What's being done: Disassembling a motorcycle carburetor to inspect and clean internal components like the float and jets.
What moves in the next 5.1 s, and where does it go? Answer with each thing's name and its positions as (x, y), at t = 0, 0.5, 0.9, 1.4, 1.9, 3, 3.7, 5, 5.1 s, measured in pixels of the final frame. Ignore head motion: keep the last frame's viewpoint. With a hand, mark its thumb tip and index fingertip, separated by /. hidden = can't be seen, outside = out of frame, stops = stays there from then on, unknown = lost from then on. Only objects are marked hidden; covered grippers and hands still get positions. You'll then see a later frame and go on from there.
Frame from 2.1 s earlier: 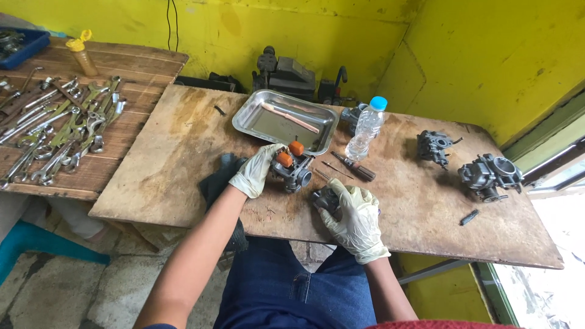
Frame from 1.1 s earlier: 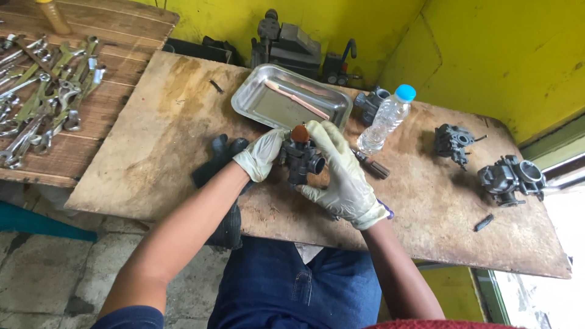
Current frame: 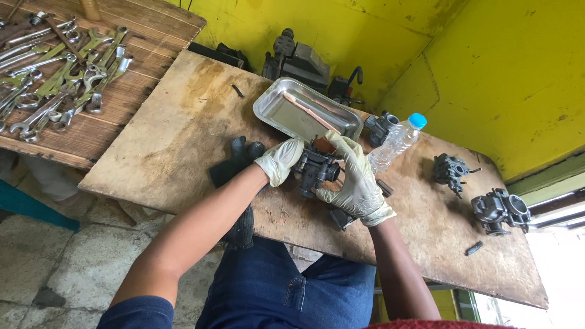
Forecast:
orange carburetor float: (324, 144) (327, 150) (322, 147) (323, 153) hidden (326, 156) (326, 156) hidden hidden
grey float bowl cover: (342, 218) (342, 218) (342, 218) (350, 200) (327, 154) (379, 162) (378, 164) (321, 162) (320, 162)
left hand: (260, 184)/(267, 186) (287, 150)/(290, 154) (299, 135)/(298, 140) (308, 140)/(306, 144) (309, 143)/(306, 148) (309, 143)/(308, 151) stops
right hand: (311, 195)/(332, 129) (311, 194)/(334, 142) (325, 211)/(341, 159) (330, 209)/(345, 171) (320, 171)/(331, 128) (406, 153)/(387, 141) (401, 162)/(383, 145) (317, 172)/(333, 135) (316, 174)/(329, 135)

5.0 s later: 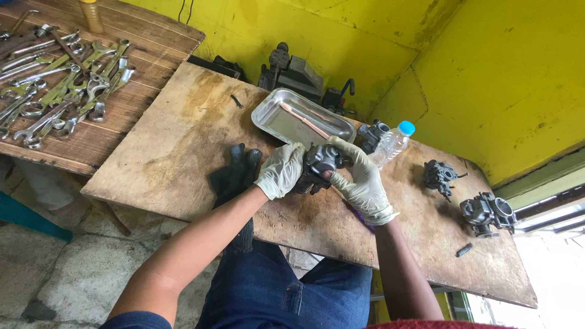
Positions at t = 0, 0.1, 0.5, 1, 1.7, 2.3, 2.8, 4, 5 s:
orange carburetor float: hidden hidden hidden (325, 161) (328, 173) (327, 176) (324, 182) (336, 188) (327, 171)
grey float bowl cover: (323, 160) (322, 160) (322, 160) (361, 149) (340, 212) hidden hidden hidden (336, 214)
left hand: (307, 145)/(307, 158) (308, 144)/(308, 157) (310, 145)/(309, 159) (308, 141)/(312, 158) (314, 149)/(315, 158) (313, 150)/(313, 161) (322, 152)/(315, 168) (320, 157)/(310, 173) (318, 152)/(314, 169)
right hand: (317, 172)/(332, 138) (317, 174)/(329, 138) (316, 174)/(326, 136) (355, 164)/(374, 134) (329, 225)/(345, 199) (314, 183)/(329, 153) (310, 181)/(320, 163) (319, 199)/(342, 164) (314, 184)/(338, 152)

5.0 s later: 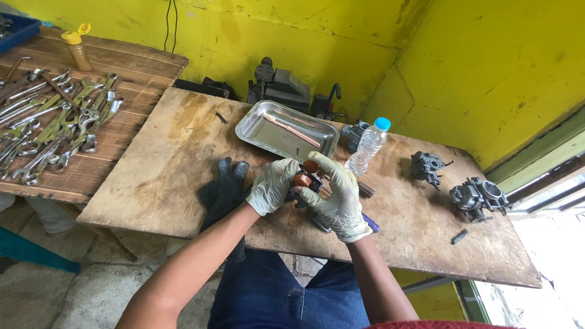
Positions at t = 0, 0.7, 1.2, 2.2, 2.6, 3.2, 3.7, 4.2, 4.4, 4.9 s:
grey metal carburetor body: (303, 187) (304, 189) (305, 188) (303, 185) (297, 177) (300, 186) (296, 184) (295, 183) (296, 186) (295, 189)
orange carburetor float: (306, 174) (314, 187) (313, 186) (315, 179) (306, 160) (308, 183) (298, 184) (297, 184) (299, 188) (310, 174)
thin metal pick tool: (337, 183) (337, 183) (337, 183) (337, 183) (337, 183) (337, 183) (340, 186) (332, 190) (332, 190) (341, 167)
left hand: (298, 157)/(298, 174) (296, 159)/(295, 177) (296, 156)/(297, 175) (297, 151)/(298, 173) (288, 135)/(293, 158) (299, 151)/(299, 171) (303, 157)/(308, 172) (299, 154)/(306, 172) (304, 157)/(308, 175) (294, 151)/(291, 172)
right hand: (296, 187)/(314, 154) (330, 195)/(333, 169) (308, 206)/(330, 165) (344, 212)/(352, 194) (343, 213)/(351, 196) (335, 191)/(338, 173) (351, 192)/(350, 184) (338, 197)/(340, 194) (338, 198)/(341, 197) (347, 168)/(344, 160)

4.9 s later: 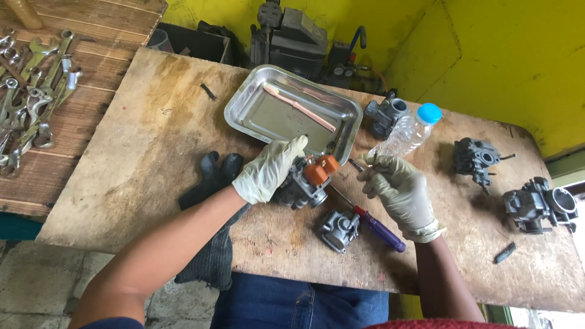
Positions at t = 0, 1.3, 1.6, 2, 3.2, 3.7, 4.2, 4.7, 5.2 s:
grey metal carburetor body: (303, 186) (298, 189) (298, 189) (297, 188) (298, 188) (297, 192) (285, 198) (285, 199) (283, 214)
orange carburetor float: (321, 169) (328, 178) (328, 177) (327, 178) hidden (328, 185) (300, 192) (296, 195) (298, 211)
thin metal pick tool: (362, 167) (330, 179) (327, 179) (325, 180) (321, 177) (323, 184) (326, 186) (306, 193) (329, 181)
left hand: (302, 141)/(298, 164) (317, 147)/(309, 163) (317, 152)/(309, 166) (318, 152)/(307, 168) (319, 152)/(307, 167) (322, 156)/(317, 169) (309, 174)/(315, 178) (300, 175)/(307, 177) (305, 194)/(312, 198)
right hand: (371, 174)/(366, 161) (324, 172)/(330, 168) (320, 175)/(323, 171) (322, 175)/(318, 172) (320, 181)/(320, 177) (320, 179)/(317, 175) (334, 187)/(327, 184) (300, 196)/(299, 194) (331, 183)/(331, 187)

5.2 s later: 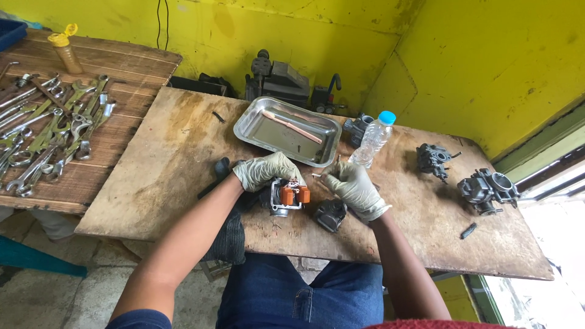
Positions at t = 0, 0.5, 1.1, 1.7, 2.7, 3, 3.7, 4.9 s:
orange carburetor float: (295, 195) (295, 197) (295, 201) (296, 200) (295, 196) (294, 196) (296, 198) (343, 202)
thin metal pick tool: (318, 175) (330, 169) (333, 167) (334, 164) (325, 185) stops
right hand: (320, 177)/(320, 180) (331, 187)/(337, 187) (334, 182)/(337, 184) (335, 177)/(339, 181) (331, 178)/(336, 173) (279, 213)/(313, 171) (278, 208)/(302, 177) (363, 205)/(339, 197)

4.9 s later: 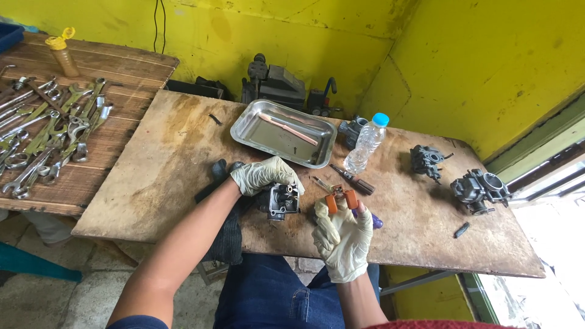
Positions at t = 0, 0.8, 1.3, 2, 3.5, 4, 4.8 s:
orange carburetor float: (341, 200) (302, 202) (294, 204) (292, 201) (291, 201) (289, 201) (317, 194)
right hand: (360, 203)/(337, 196) (298, 211)/(304, 188) (290, 213)/(298, 190) (277, 207)/(298, 185) (281, 208)/(299, 188) (281, 207)/(300, 188) (335, 189)/(317, 189)

